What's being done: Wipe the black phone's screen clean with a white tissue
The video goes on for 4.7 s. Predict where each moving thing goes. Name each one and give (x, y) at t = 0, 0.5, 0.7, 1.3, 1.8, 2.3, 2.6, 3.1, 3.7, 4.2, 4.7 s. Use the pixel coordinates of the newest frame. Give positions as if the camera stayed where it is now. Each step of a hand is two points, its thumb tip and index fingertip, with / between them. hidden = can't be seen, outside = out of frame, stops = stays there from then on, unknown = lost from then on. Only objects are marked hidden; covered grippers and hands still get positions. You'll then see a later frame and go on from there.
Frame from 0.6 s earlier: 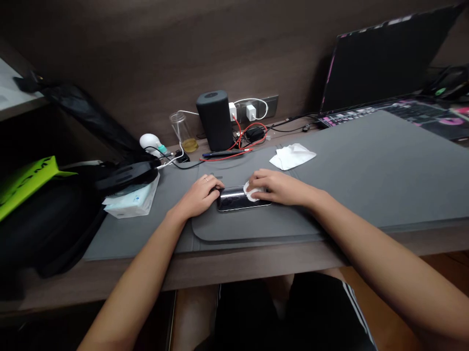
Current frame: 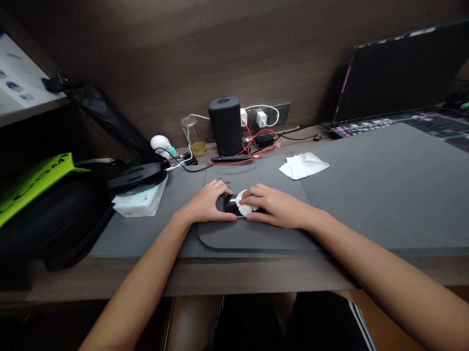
crumpled white tissue: (245, 203) (244, 203) (253, 202) (247, 202) (254, 203) (250, 206) (269, 205) (261, 202) (271, 208) (259, 203) (247, 207)
right hand: (248, 217)/(238, 206) (247, 213)/(245, 214) (257, 204)/(251, 207) (253, 202)/(249, 206) (259, 203)/(257, 208) (252, 204)/(250, 209) (265, 203)/(266, 210) (261, 201)/(260, 205) (270, 203)/(271, 208) (257, 203)/(257, 207) (250, 205)/(249, 209)

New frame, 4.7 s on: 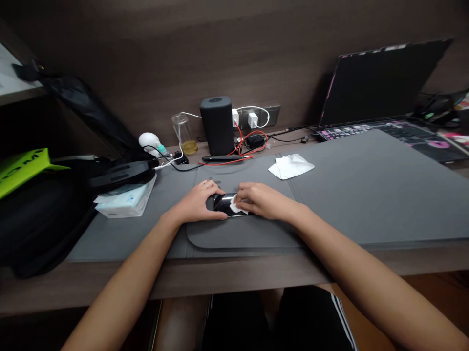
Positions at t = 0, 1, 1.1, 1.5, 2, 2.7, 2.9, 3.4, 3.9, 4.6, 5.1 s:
crumpled white tissue: (237, 205) (251, 203) (246, 205) (218, 201) (215, 205) (247, 195) (222, 196) (293, 196) (309, 197) stops
left hand: (227, 216)/(227, 195) (227, 216)/(226, 195) (228, 216)/(226, 195) (229, 216)/(220, 197) (226, 218)/(226, 192) (228, 217)/(227, 194) (227, 218)/(225, 187) (227, 217)/(227, 194) (208, 184)/(223, 174) (210, 189)/(227, 181) (211, 190)/(227, 182)
right hand: (241, 203)/(240, 207) (251, 200)/(257, 204) (246, 200)/(251, 204) (220, 198)/(219, 200) (220, 203)/(222, 207) (247, 192)/(249, 197) (225, 193)/(223, 197) (285, 197)/(283, 202) (220, 213)/(218, 193) (213, 217)/(213, 192) (214, 217)/(212, 192)

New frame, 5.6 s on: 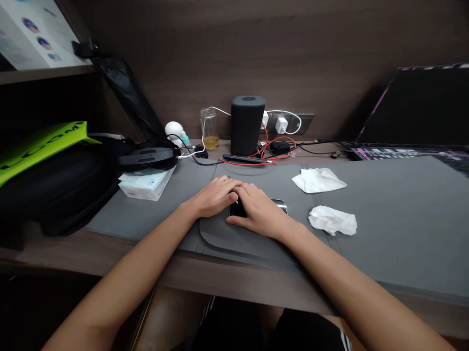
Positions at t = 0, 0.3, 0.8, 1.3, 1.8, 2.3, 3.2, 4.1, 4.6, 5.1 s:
crumpled white tissue: (333, 220) (333, 220) (333, 220) (333, 220) (333, 220) (318, 220) (248, 216) (252, 201) (249, 212) (269, 204)
clear glass screen protector: (240, 208) (245, 208) (258, 208) (260, 203) (262, 185) stops
left hand: (237, 197)/(245, 189) (238, 195)/(246, 190) (247, 225)/(250, 199) (244, 199)/(247, 184) (243, 193)/(241, 174) (231, 185)/(233, 197) (234, 189)/(233, 201) (237, 183)/(239, 193) (235, 185)/(241, 189) (231, 187)/(240, 183)
right hand: (228, 219)/(228, 196) (241, 213)/(236, 197) (284, 226)/(273, 201) (289, 200)/(278, 202) (304, 192)/(295, 187) (320, 220)/(313, 222) (253, 240)/(237, 220) (251, 222)/(242, 201) (243, 236)/(238, 214) (261, 232)/(257, 205)

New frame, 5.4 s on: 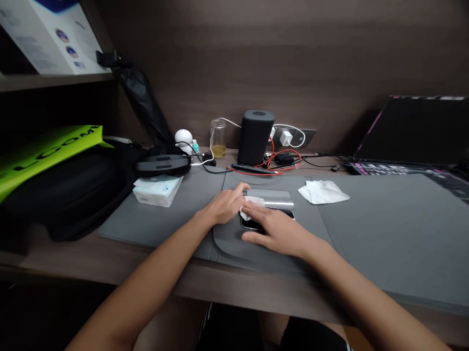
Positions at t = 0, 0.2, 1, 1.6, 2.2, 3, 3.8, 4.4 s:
crumpled white tissue: (251, 207) (265, 210) (297, 217) (271, 220) (298, 214) hidden (253, 213) (289, 214)
left hand: (244, 195)/(251, 191) (244, 196)/(251, 194) (245, 198)/(252, 203) (242, 200)/(248, 201) (235, 204)/(239, 198) (247, 200)/(246, 200) (243, 191)/(245, 198) (242, 189)/(244, 196)
right hand: (243, 237)/(240, 207) (255, 235)/(252, 212) (294, 229)/(276, 217) (274, 239)/(255, 232) (291, 234)/(281, 219) unknown

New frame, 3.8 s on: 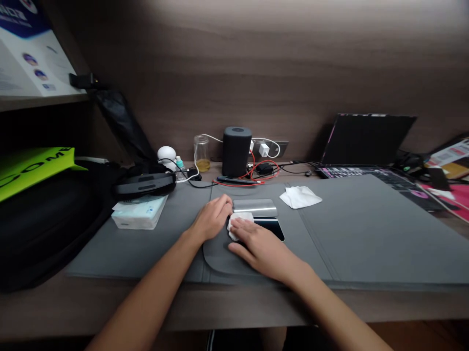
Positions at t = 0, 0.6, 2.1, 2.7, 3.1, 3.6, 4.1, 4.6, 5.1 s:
crumpled white tissue: (240, 224) (273, 220) (310, 226) stops
clear glass screen protector: (254, 207) (257, 205) (255, 209) (256, 206) (260, 227) (260, 228) (256, 227) stops
left hand: (229, 203)/(231, 209) (227, 201)/(230, 208) (226, 206)/(230, 207) (237, 208)/(233, 194) (245, 226)/(243, 213) (248, 242)/(247, 218) (247, 243)/(247, 223) (245, 242)/(247, 219) (245, 241)/(243, 222)
right hand: (229, 247)/(225, 229) (261, 253)/(256, 222) (276, 217)/(263, 193) (272, 210)/(269, 204) (275, 232)/(261, 228) (272, 243)/(261, 222) (270, 241)/(259, 224) stops

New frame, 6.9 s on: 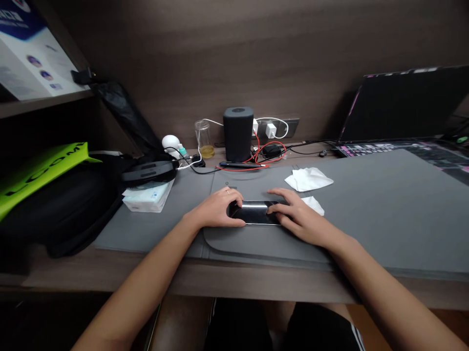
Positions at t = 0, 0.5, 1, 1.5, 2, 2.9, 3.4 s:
crumpled white tissue: (312, 206) (312, 206) (312, 206) (301, 216) (265, 205) (301, 179) (304, 181)
right hand: (279, 216)/(267, 216) (252, 224)/(242, 216) (290, 219)/(280, 213) (303, 218)/(300, 219) (275, 210)/(270, 214) (303, 184)/(303, 183) (303, 186)/(304, 186)

